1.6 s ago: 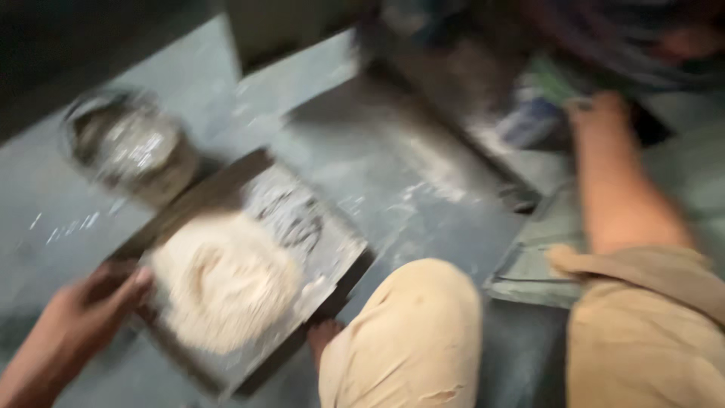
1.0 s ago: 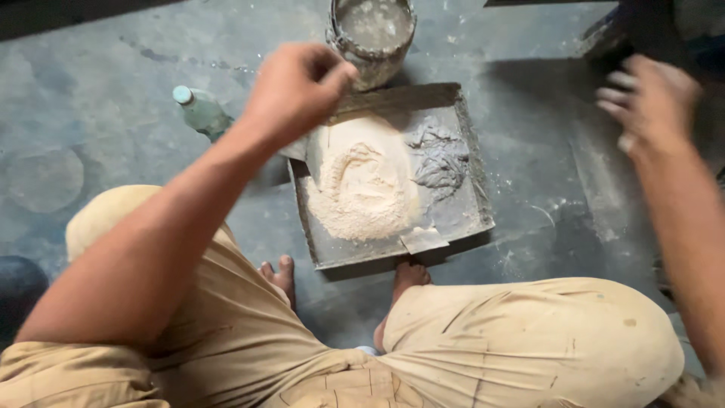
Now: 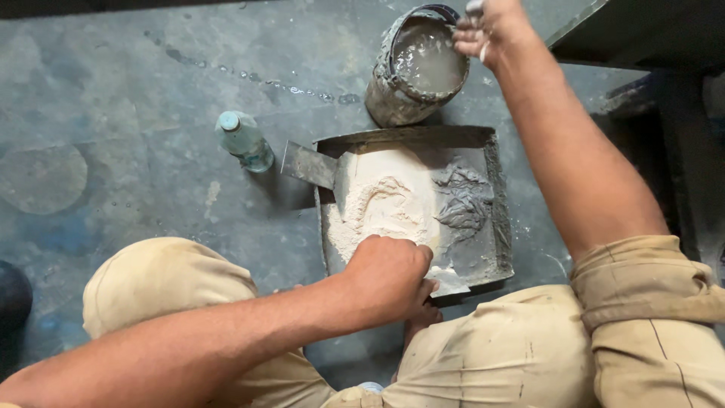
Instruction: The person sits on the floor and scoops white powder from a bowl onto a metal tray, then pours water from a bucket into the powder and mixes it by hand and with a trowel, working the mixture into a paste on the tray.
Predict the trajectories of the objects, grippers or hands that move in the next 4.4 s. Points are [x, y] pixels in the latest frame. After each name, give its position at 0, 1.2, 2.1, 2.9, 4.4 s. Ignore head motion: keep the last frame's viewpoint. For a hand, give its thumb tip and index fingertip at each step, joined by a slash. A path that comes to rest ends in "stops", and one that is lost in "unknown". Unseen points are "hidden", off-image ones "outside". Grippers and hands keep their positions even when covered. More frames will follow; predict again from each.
left hand: [431, 290]/[410, 272] [432, 298]/[408, 280] [376, 365]/[379, 358] [406, 342]/[419, 322] [398, 335]/[407, 324]
right hand: outside/[462, 7] [443, 17]/[432, 37] [406, 127]/[422, 131] [448, 24]/[437, 39] [395, 133]/[396, 147]

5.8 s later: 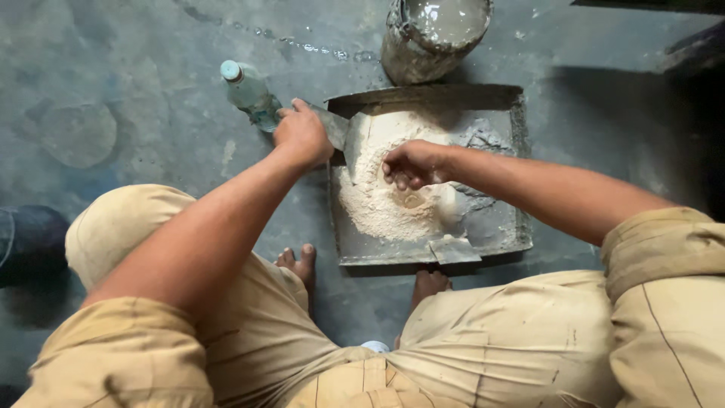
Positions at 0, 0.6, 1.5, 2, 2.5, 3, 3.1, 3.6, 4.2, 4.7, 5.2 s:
large wide-bladed metal scraper: [340, 133] [344, 136] [331, 104] [325, 112] [378, 168] [393, 139] [389, 132] [403, 180] [380, 153] [410, 186] [414, 184]
small flat metal putty blade: [454, 249] [454, 249] [454, 249] [454, 249] [454, 249] [447, 245] [446, 228] [432, 110] [440, 182] [442, 168] [436, 185]
left hand: [322, 142]/[290, 103] [330, 120]/[319, 115] [278, 87]/[279, 86] [288, 139]/[288, 135] [357, 173]/[363, 164] [373, 185]/[382, 179] [366, 180]/[379, 173] [372, 210]/[384, 208] [364, 190]/[369, 186] [390, 216]/[394, 219] [397, 221]/[401, 224]
right hand: [386, 159]/[388, 170] outside/[439, 3] [407, 82]/[415, 86] [406, 183]/[386, 176] [469, 273]/[429, 235] [457, 243]/[449, 235] [459, 221]/[452, 213] [455, 139]/[443, 119] [451, 190]/[442, 183] [439, 169]/[434, 175] [439, 192]/[435, 198]

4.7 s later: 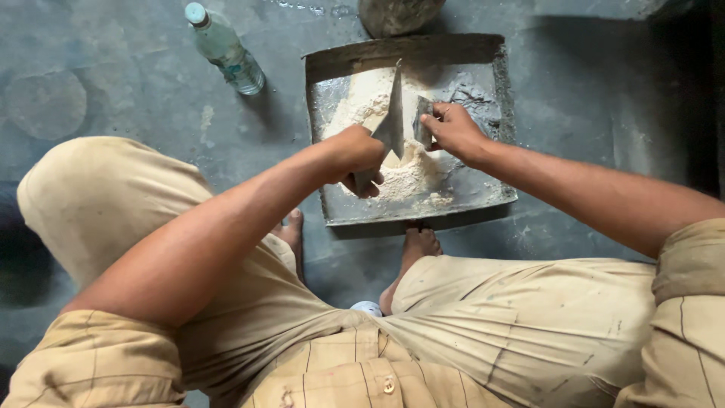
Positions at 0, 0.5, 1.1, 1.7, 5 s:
large wide-bladed metal scraper: [389, 127] [394, 126] [364, 127] [389, 161] hidden
small flat metal putty blade: [424, 120] [417, 137] [440, 125] [419, 115] [459, 194]
left hand: [372, 161]/[377, 166] [379, 167]/[383, 171] [330, 146]/[331, 114] [339, 159]/[346, 135] unknown
right hand: [420, 118]/[415, 125] [420, 140]/[417, 147] [458, 137]/[448, 128] [436, 127]/[435, 120] [443, 178]/[403, 165]

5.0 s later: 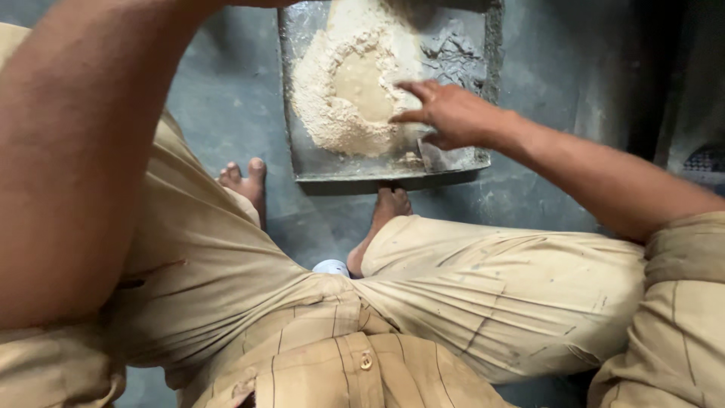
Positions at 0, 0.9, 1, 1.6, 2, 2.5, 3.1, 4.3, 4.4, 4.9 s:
small flat metal putty blade: [444, 158] [447, 136] [440, 107] hidden hidden hidden hidden outside outside [464, 6]
right hand: [429, 139]/[390, 121] [457, 139]/[441, 124] [459, 117]/[442, 101] outside outside [335, 19]/[344, 6] [369, 18]/outside outside outside outside

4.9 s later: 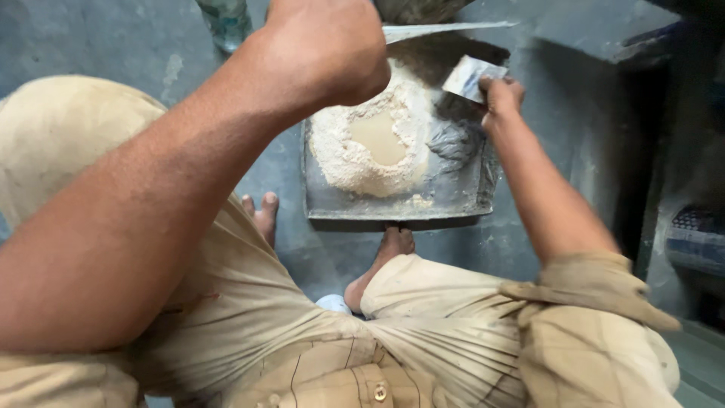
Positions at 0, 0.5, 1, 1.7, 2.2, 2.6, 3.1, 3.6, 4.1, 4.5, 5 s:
large wide-bladed metal scraper: [421, 31] [426, 38] [428, 39] [420, 44] stops
small flat metal putty blade: [472, 78] [383, 140] [364, 129] [373, 111] [392, 101] [408, 93] [397, 116] [382, 112] [392, 98] [390, 105] [404, 106]
left hand: [357, 59]/[351, 49] [358, 64]/[359, 59] [369, 68]/[364, 62] [363, 72]/[355, 62] [367, 71]/[361, 58] [367, 68]/[362, 62] [358, 74]/[357, 67] [359, 74]/[356, 68] [360, 76]/[356, 67] [359, 73]/[360, 69] [356, 74]/[353, 67]
right hand: [479, 71]/[491, 66] [387, 139]/[390, 137] [366, 127]/[369, 125] [373, 108]/[375, 109] [390, 97]/[389, 99] [405, 106]/[405, 107] [404, 116]/[405, 117] [384, 113]/[385, 115] [389, 102]/[389, 106] [396, 109]/[393, 112] [402, 111]/[398, 111]

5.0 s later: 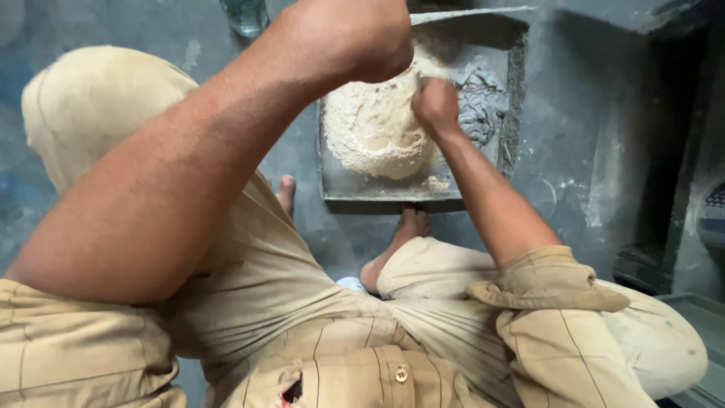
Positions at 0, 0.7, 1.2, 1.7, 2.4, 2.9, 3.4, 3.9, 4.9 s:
large wide-bladed metal scraper: [439, 16] [439, 16] [442, 15] [445, 17] [439, 21] [443, 16] [441, 18] [459, 20] [462, 14]
small flat metal putty blade: [420, 86] [381, 101] [384, 99] [415, 94] [420, 84] [392, 90] [420, 65] [420, 118] [383, 108]
left hand: [375, 45]/[371, 40] [380, 42]/[373, 33] [384, 47]/[374, 39] [378, 49]/[377, 45] [380, 46]/[378, 41] [379, 47]/[373, 34] [378, 50]/[376, 46] [399, 49]/[398, 40] [401, 42]/[395, 35]
right hand: [419, 91]/[415, 92] [382, 101]/[384, 102] [388, 100]/[388, 97] [422, 91]/[424, 94] [418, 98]/[420, 100] [401, 79]/[402, 82] [416, 80]/[415, 83] [419, 119]/[425, 118] [383, 103]/[378, 105]

